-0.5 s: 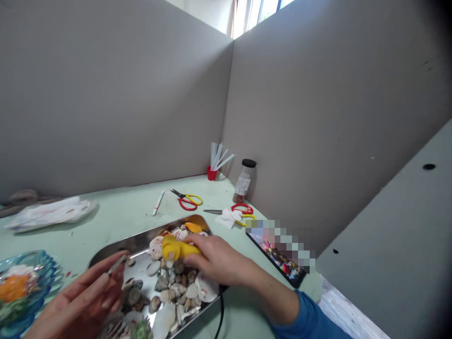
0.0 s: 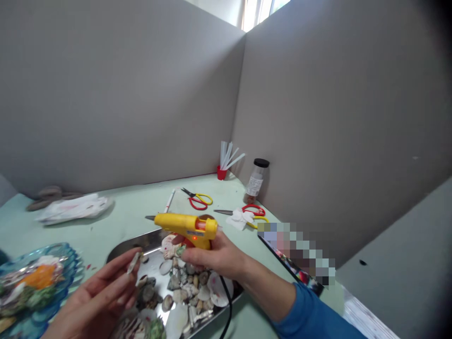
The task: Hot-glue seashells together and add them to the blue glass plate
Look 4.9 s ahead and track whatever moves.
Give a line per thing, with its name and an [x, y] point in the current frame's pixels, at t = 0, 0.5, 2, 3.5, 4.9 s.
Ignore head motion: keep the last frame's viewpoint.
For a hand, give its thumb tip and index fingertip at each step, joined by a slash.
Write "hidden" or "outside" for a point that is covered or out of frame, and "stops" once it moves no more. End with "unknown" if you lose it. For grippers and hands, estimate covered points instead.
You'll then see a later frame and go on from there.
yellow hot glue gun: [186, 227] [197, 240] [191, 257] [193, 259] [176, 241]
small metal hair clip: [133, 263] [130, 268] [128, 270] [127, 272] [139, 275]
left hand: [144, 279]/[139, 251] [127, 276]/[137, 252] [126, 280]/[136, 255] [126, 279]/[138, 254] [134, 290]/[146, 257]
right hand: [181, 256]/[175, 241] [182, 270]/[183, 266] [177, 285]/[173, 280] [179, 288]/[177, 278] [146, 273]/[151, 271]

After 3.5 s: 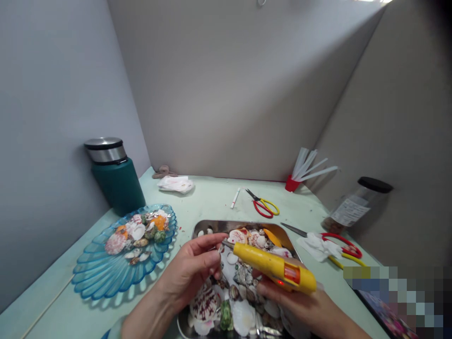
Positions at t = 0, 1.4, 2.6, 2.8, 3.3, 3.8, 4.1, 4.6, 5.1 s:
yellow hot glue gun: [274, 266] [264, 241] [279, 235] [277, 238] [274, 238] [275, 244] [266, 252] [257, 257] [255, 261]
small metal hair clip: [220, 248] [231, 256] hidden hidden hidden [257, 267] [254, 268] [250, 272] [251, 272]
small speckled white seashell: hidden hidden hidden hidden hidden [242, 272] [243, 272] [247, 281] [247, 282]
left hand: [223, 254]/[226, 237] [229, 266]/[234, 242] [232, 275]/[237, 281] [225, 276]/[230, 284] [237, 278]/[242, 287] [243, 279]/[242, 263] [244, 278]/[242, 265] [247, 285]/[244, 270] [248, 288]/[244, 272]
right hand: [260, 287]/[254, 275] [238, 257]/[238, 257] [264, 250]/[264, 240] [264, 251]/[264, 241] [264, 252]/[262, 245] [261, 263]/[259, 255] [260, 270]/[258, 259] [260, 279]/[255, 266] [259, 287]/[253, 265]

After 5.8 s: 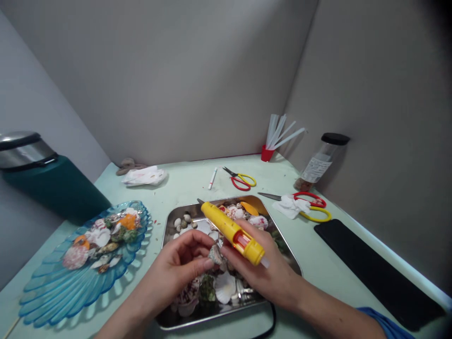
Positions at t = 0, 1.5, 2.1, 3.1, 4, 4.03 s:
yellow hot glue gun: [232, 232] [236, 231] [237, 226] [235, 209] [228, 219] [228, 219]
small metal hair clip: [220, 250] [215, 252] [209, 245] [206, 240] [209, 244] [209, 244]
small speckled white seashell: [215, 255] [208, 254] [204, 246] [198, 240] [202, 244] [202, 244]
left hand: [216, 261]/[215, 246] [208, 254]/[213, 243] [204, 240]/[208, 232] [204, 246]/[202, 228] [209, 253]/[210, 233] [209, 252]/[210, 233]
right hand: [226, 250]/[225, 235] [226, 247]/[223, 237] [225, 244]/[222, 235] [219, 229]/[218, 219] [214, 246]/[213, 237] [214, 245]/[213, 237]

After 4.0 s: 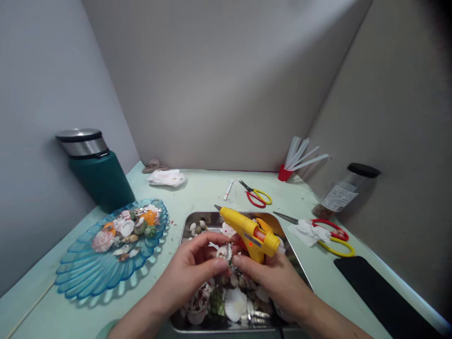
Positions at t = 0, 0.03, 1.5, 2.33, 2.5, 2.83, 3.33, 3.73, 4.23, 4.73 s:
yellow hot glue gun: [249, 233] [249, 233] [249, 241] [253, 240] [256, 239] [257, 239] [257, 239] [255, 239] [252, 242] [251, 247]
right hand: [234, 256]/[233, 247] [234, 256]/[233, 247] [235, 258]/[235, 246] [237, 254]/[238, 248] [239, 253]/[239, 243] [240, 252]/[239, 249] [241, 253]/[239, 249] [239, 253]/[240, 240] [238, 257]/[237, 245] [236, 260]/[234, 249]

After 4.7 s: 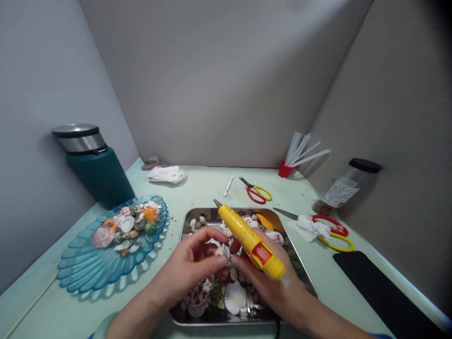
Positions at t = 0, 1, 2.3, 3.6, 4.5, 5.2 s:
yellow hot glue gun: [250, 242] [252, 241] [253, 242] [253, 241] [253, 243] [259, 238]
left hand: [229, 259]/[226, 244] [229, 262]/[229, 241] [229, 260]/[234, 238] [230, 261]/[236, 241] [230, 262]/[230, 234] [224, 246]/[222, 241]
right hand: [235, 255]/[233, 245] [235, 256]/[236, 245] [235, 256]/[238, 245] [235, 255]/[237, 247] [235, 254]/[237, 246] [239, 248]/[241, 238]

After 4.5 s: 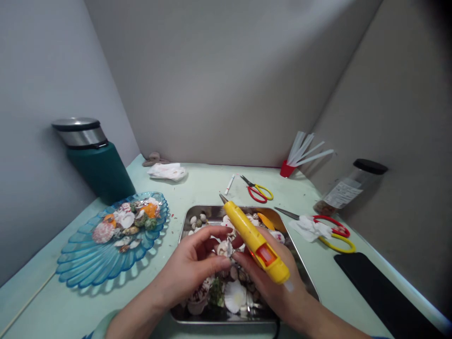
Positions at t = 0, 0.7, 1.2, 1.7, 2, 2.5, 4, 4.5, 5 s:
yellow hot glue gun: [255, 242] [261, 237] [266, 236] [262, 236] [261, 236] [261, 238] [256, 253] [255, 255] [266, 243]
left hand: [231, 260]/[231, 232] [225, 245]/[223, 239] [226, 250]/[225, 239] [230, 256]/[225, 238] [232, 259]/[226, 241] [232, 259]/[228, 241] [233, 255]/[236, 240] [233, 257]/[235, 242] [229, 246]/[226, 237]
right hand: [236, 252]/[238, 245] [241, 247]/[243, 237] [243, 245]/[244, 234] [242, 246]/[243, 239] [242, 246]/[243, 240] [243, 247]/[242, 237] [242, 257]/[237, 249] [238, 262]/[235, 244] [245, 246]/[243, 237]

